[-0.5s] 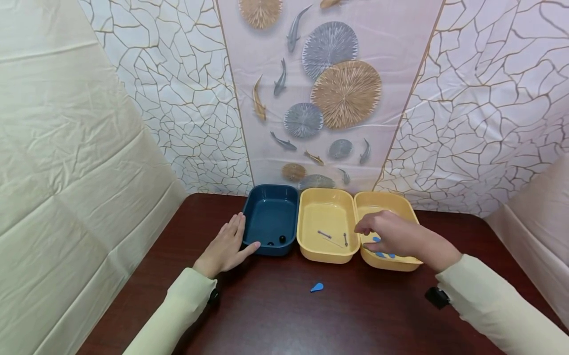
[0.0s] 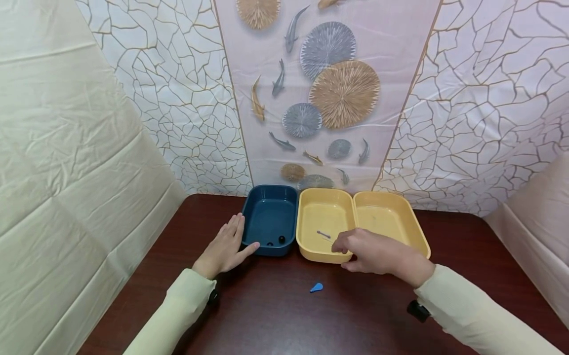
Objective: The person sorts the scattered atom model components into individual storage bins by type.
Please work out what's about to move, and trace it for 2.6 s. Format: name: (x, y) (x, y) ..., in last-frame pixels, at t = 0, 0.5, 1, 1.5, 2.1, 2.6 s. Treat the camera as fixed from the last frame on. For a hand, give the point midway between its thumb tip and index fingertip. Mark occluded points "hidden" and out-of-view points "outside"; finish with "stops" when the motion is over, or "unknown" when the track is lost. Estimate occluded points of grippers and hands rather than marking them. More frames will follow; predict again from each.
blue teardrop-shaped model piece: (317, 287) (317, 287) (317, 288) (314, 286) (331, 264) hidden
right hand: (342, 258) (327, 280) (323, 288) (324, 287) (340, 266) unknown

